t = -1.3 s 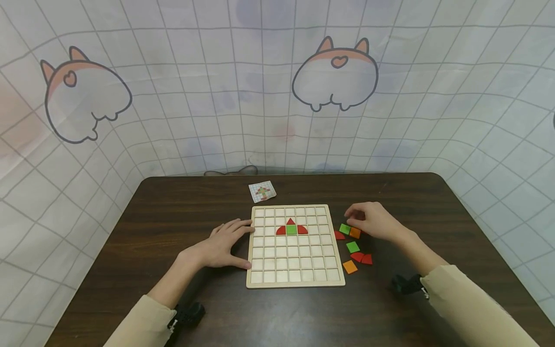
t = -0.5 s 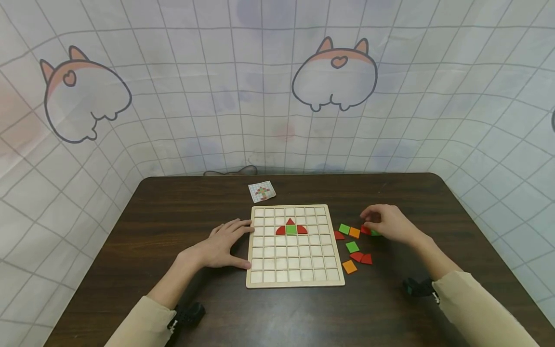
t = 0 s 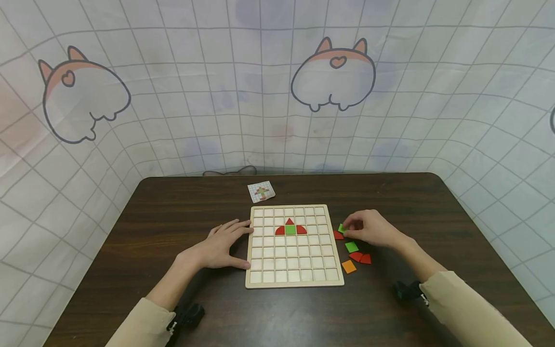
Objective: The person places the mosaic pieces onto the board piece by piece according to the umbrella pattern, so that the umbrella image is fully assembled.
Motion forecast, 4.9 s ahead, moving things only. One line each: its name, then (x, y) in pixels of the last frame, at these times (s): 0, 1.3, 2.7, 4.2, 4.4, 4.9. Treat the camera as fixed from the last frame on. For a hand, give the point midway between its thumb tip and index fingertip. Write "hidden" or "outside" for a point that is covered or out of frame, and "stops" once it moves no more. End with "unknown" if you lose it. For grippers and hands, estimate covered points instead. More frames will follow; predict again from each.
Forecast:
red quarter-circle tile: (338, 235) (341, 231) (339, 227) (302, 232) (296, 235) (284, 238)
right hand: (340, 230) (336, 231) (337, 226) (301, 231) (296, 233) (284, 236)

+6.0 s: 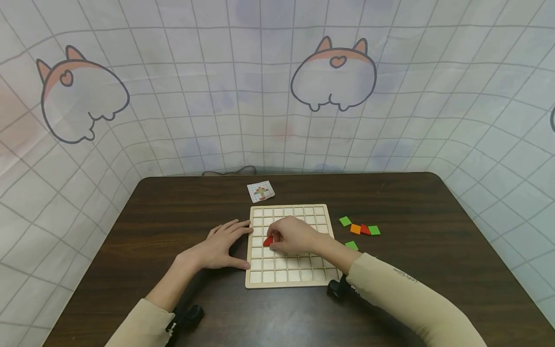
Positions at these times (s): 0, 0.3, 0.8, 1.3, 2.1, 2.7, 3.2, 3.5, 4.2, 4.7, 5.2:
green square tile: (344, 221) (344, 221) (344, 221) (344, 221) (344, 221) (343, 222) (342, 221) (341, 219) (339, 215) (326, 219) (311, 227)
right hand: (269, 240) (269, 240) (269, 239) (273, 238) (304, 226) (337, 215) (340, 218) (337, 218) (337, 216) (324, 220) (310, 225)

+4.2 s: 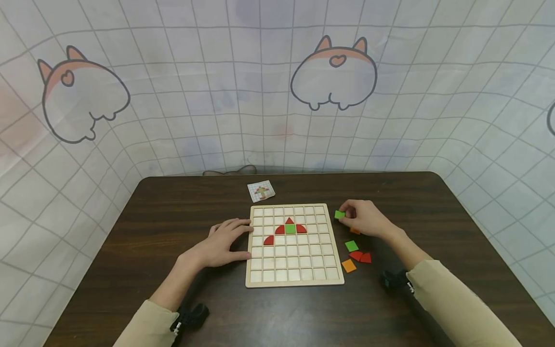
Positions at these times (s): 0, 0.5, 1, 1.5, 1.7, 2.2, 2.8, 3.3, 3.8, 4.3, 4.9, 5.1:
green square tile: (339, 215) (326, 219) (311, 227) (297, 233) (293, 235) (283, 239) stops
right hand: (337, 215) (324, 219) (311, 225) (296, 231) (293, 234) (283, 237) (279, 237) (286, 237) (302, 234) (324, 229) (345, 227) (349, 227)

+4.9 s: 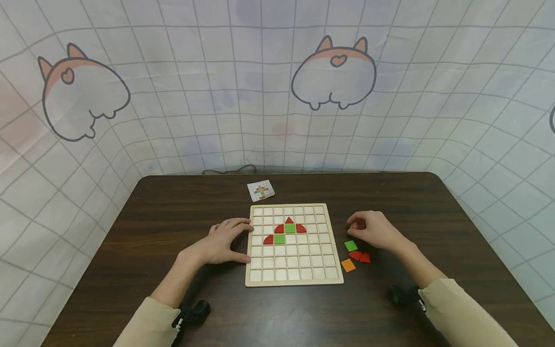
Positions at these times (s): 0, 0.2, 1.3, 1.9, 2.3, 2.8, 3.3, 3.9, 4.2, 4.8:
orange square tile: (354, 227) (353, 228) (348, 224) (338, 222) (326, 224) (311, 228) (298, 234) (292, 239) stops
right hand: (344, 227) (349, 226) (345, 224) (335, 222) (323, 225) (310, 228) (297, 233) (291, 238) (290, 237) (300, 236)

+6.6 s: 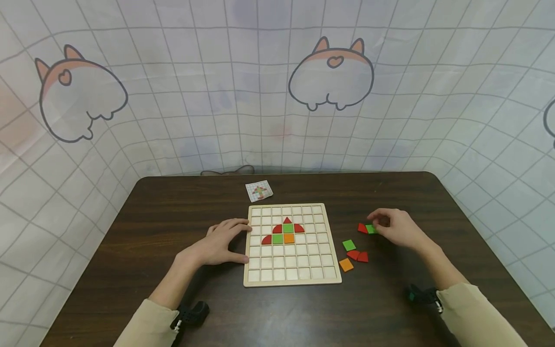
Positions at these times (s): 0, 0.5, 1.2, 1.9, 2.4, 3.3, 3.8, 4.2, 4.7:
green square tile: (370, 228) (372, 228) (372, 227) (360, 225) (345, 227) (319, 233) (308, 235) (303, 236) (301, 237)
right hand: (367, 221) (368, 228) (369, 226) (357, 225) (344, 226) (317, 231) (307, 233) (301, 235) (300, 236)

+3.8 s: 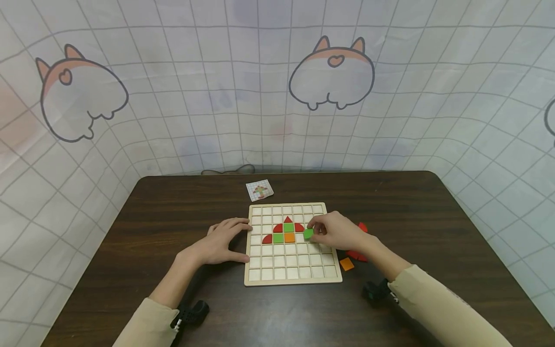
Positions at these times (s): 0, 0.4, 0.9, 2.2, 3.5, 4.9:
red quarter-circle tile: (362, 227) (362, 227) (362, 227) hidden (361, 227) (332, 228)
right hand: (307, 232) (301, 234) (300, 236) (318, 229) (355, 226) (327, 228)

